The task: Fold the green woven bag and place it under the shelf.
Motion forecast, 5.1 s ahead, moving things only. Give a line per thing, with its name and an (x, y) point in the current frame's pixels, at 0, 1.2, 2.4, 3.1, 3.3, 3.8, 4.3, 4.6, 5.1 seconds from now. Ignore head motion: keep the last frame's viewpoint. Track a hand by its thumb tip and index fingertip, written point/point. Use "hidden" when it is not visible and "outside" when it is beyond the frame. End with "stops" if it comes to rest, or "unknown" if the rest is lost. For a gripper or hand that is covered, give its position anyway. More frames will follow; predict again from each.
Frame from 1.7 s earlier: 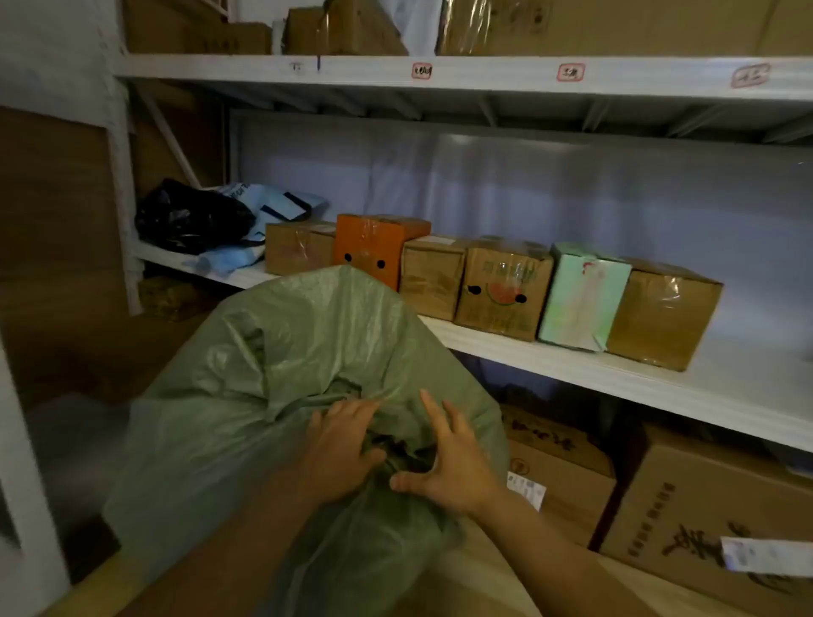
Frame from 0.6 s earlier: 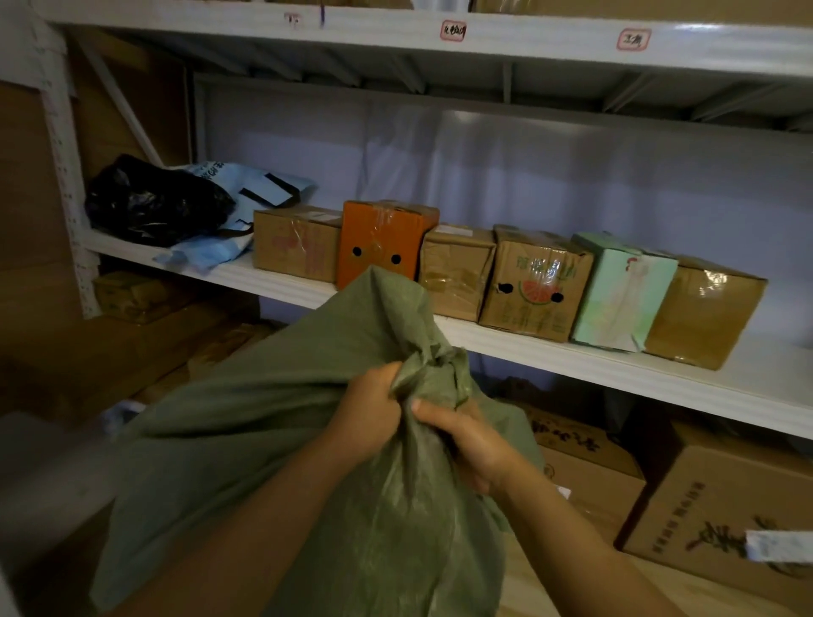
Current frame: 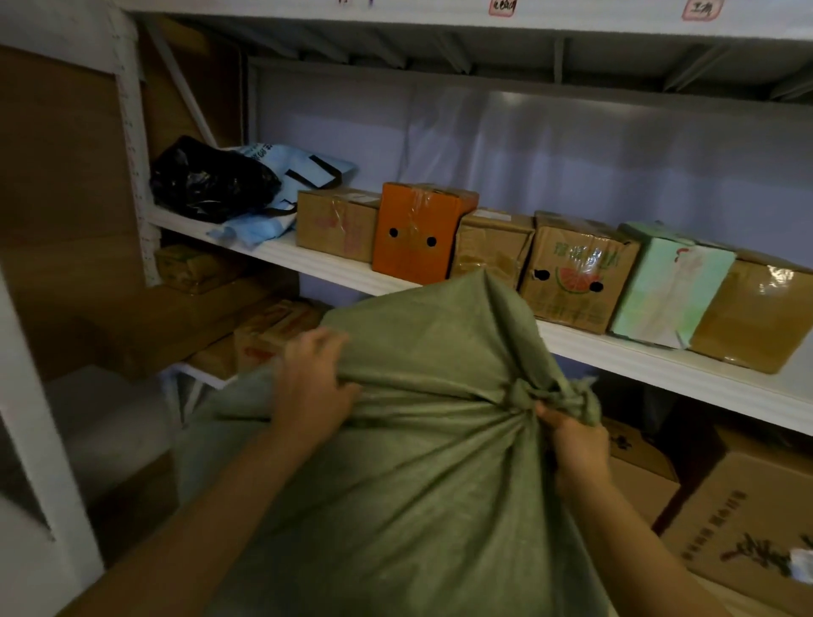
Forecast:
green woven bag: (400, 458) (486, 445) (531, 545) outside outside (634, 614) (637, 612) (682, 581) (710, 564)
left hand: (364, 378)/(342, 324) (721, 342)/(761, 312) outside outside/(682, 502) (739, 542)/(736, 495) (635, 514)/(653, 504) (604, 517)/(585, 485) (602, 345)/(617, 357) (670, 326)/(687, 333)
right hand: (531, 406)/(539, 389) (576, 542)/(545, 524) outside outside outside outside outside outside outside

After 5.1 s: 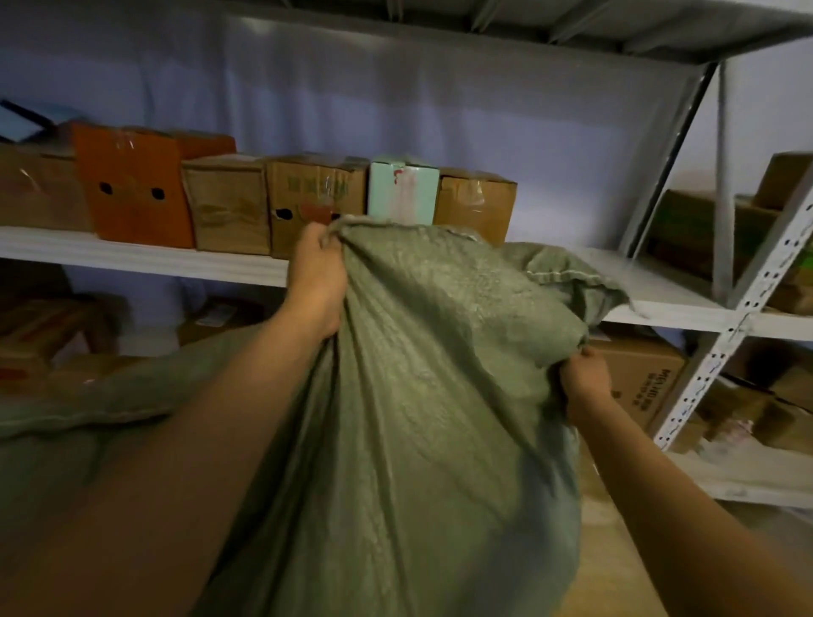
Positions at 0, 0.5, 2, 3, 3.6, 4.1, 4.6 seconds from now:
green woven bag: (406, 433) (423, 437) (438, 447) (413, 483) (422, 490) (387, 484) (341, 487)
left hand: (342, 238)/(355, 242) (359, 304)/(358, 317) (416, 280)/(425, 275) (411, 401)/(390, 358) (406, 336)/(409, 336) (383, 368)/(373, 362) (324, 454)/(290, 356)
right hand: (567, 346)/(556, 347) (509, 385)/(514, 365) (540, 344)/(548, 348) (518, 387)/(533, 380) (511, 398)/(510, 399) (456, 424)/(447, 396) (399, 371)/(423, 356)

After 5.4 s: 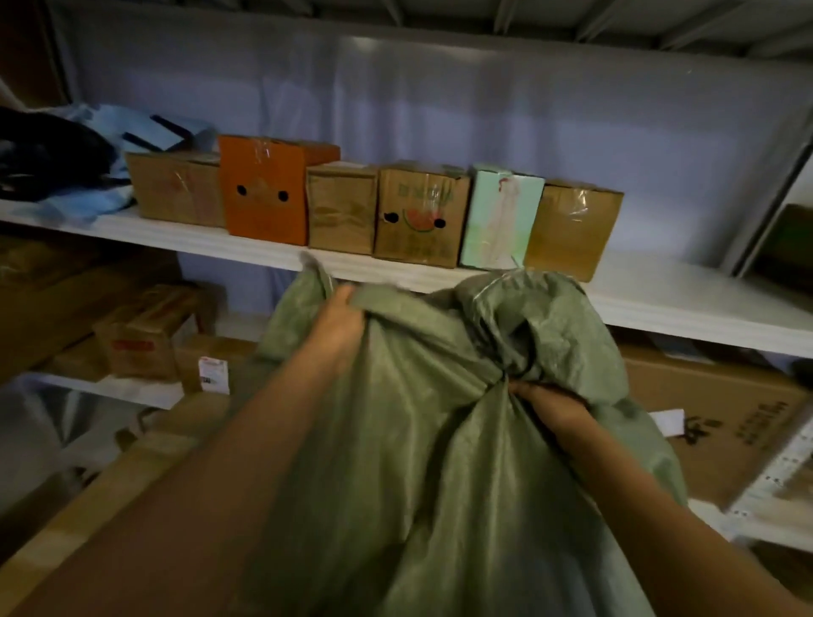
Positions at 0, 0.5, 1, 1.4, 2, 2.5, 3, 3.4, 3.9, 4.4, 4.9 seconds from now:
green woven bag: (438, 452) (440, 435) (460, 449) (467, 438) (459, 459) (449, 458) (458, 451) (467, 441) (472, 400) (484, 397) (482, 434)
left hand: (367, 295)/(374, 293) (382, 247)/(393, 245) (431, 319)/(436, 317) (453, 322)/(465, 325) (421, 323)/(420, 320) (363, 371)/(350, 360) (390, 280)/(399, 288) (426, 269)/(434, 284) (429, 202)/(444, 201) (471, 232)/(482, 230) (420, 427)/(385, 366)
right hand: (506, 383)/(520, 370) (512, 366)/(514, 365) (514, 377)/(516, 371) (449, 356)/(454, 330) (449, 353)/(465, 332) (460, 368)/(468, 346) (474, 355)/(473, 336) (487, 346)/(483, 337) (504, 308)/(501, 299) (486, 303)/(479, 299) (514, 337)/(522, 324)

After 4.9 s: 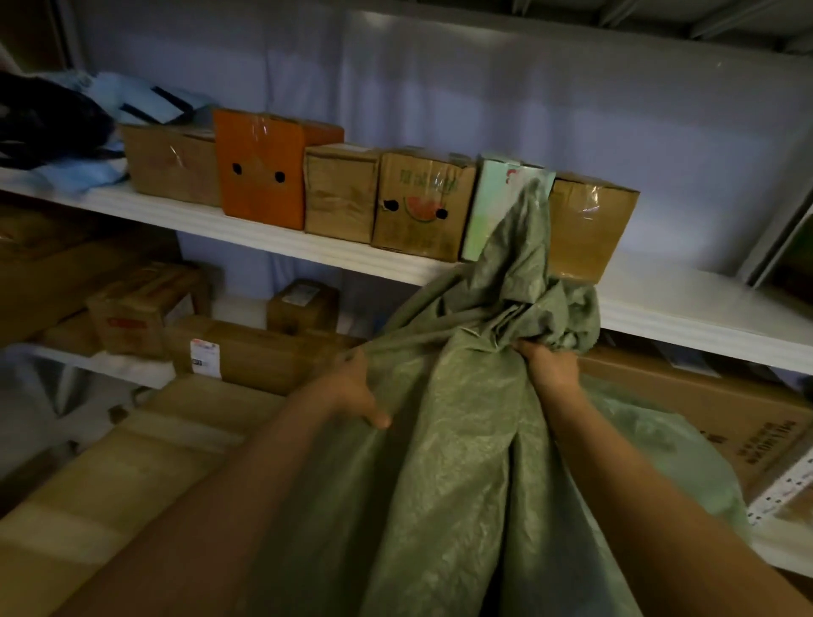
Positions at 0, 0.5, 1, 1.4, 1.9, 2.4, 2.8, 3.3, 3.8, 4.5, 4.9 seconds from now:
green woven bag: (470, 439) (462, 443) (458, 441) (465, 436) (497, 436) (516, 448) (525, 450) (537, 455) (497, 441) (422, 368) (383, 339)
left hand: (404, 428)/(374, 361) (373, 323)/(379, 331) (371, 336)/(378, 349) (372, 327)/(381, 339) (536, 350)/(495, 329) (546, 343)/(492, 320) (554, 346)/(501, 317) (592, 348)/(524, 246) (516, 337)/(507, 305) (403, 210)/(407, 191) (343, 158)/(353, 139)
right hand: (511, 339)/(520, 325) (502, 342)/(508, 328) (504, 340)/(511, 327) (518, 341)/(527, 328) (507, 285)/(501, 280) (614, 455)/(613, 439) (656, 402)/(630, 416) (637, 351)/(618, 350) (574, 384)/(572, 350) (561, 329)/(543, 332) (494, 329)/(501, 317)

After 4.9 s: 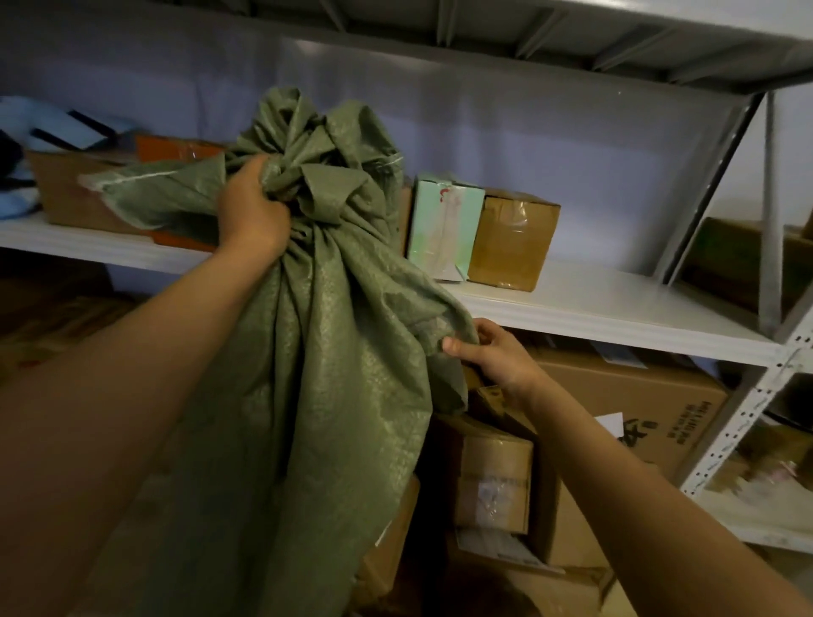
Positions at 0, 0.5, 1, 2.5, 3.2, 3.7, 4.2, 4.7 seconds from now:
green woven bag: (324, 363) (283, 323) (326, 399) (285, 424) (290, 400) (297, 396) (275, 374) (261, 382)
left hand: (270, 185)/(281, 166) (230, 140)/(237, 115) (328, 324)/(362, 285) (181, 274)/(194, 273) (163, 233)/(180, 227) (196, 367)/(204, 316) (163, 224)/(177, 226) (197, 256)/(136, 229)
right hand: (433, 344)/(440, 331) (410, 366)/(422, 359) (382, 267)/(388, 284) (366, 326)/(373, 337) (401, 261)/(399, 257) (401, 274)/(393, 277) (356, 259)/(377, 265) (419, 272)/(434, 278)

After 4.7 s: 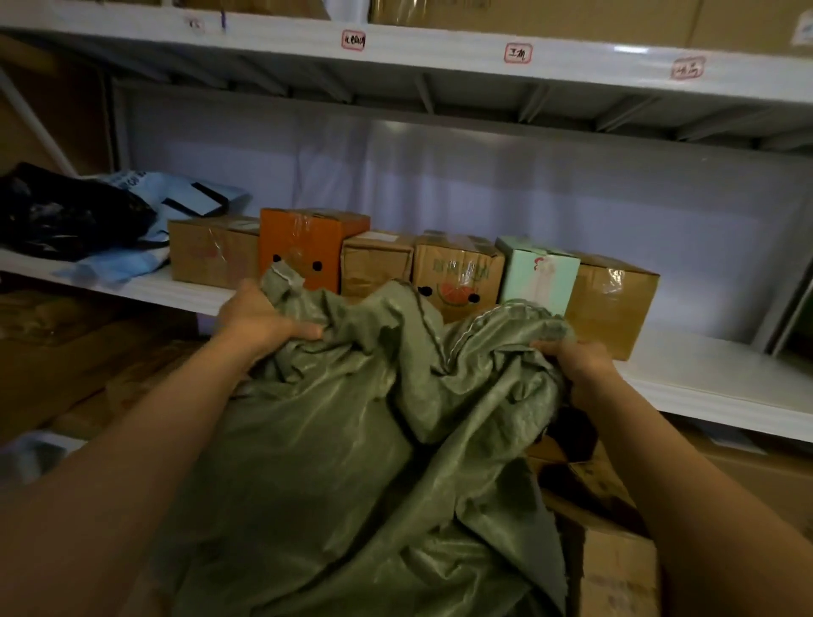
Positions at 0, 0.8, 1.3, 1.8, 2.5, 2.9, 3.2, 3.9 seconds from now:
green woven bag: (375, 452) (379, 476) (410, 484) (411, 499) (384, 469) (350, 453) (339, 380) (338, 358)
left hand: (327, 325)/(271, 297) (319, 320)/(299, 337) (375, 285)/(380, 293) (415, 364)/(397, 336) (302, 266)/(324, 287) (313, 253)/(327, 256) (228, 149)/(281, 163) (95, 167)/(100, 180)
right hand: (530, 346)/(542, 351) (534, 364)/(546, 373) (496, 324)/(502, 342) (465, 304)/(455, 304) (434, 282)/(452, 308) (381, 325)/(410, 244) (403, 332)/(461, 280) (385, 227)/(388, 204)

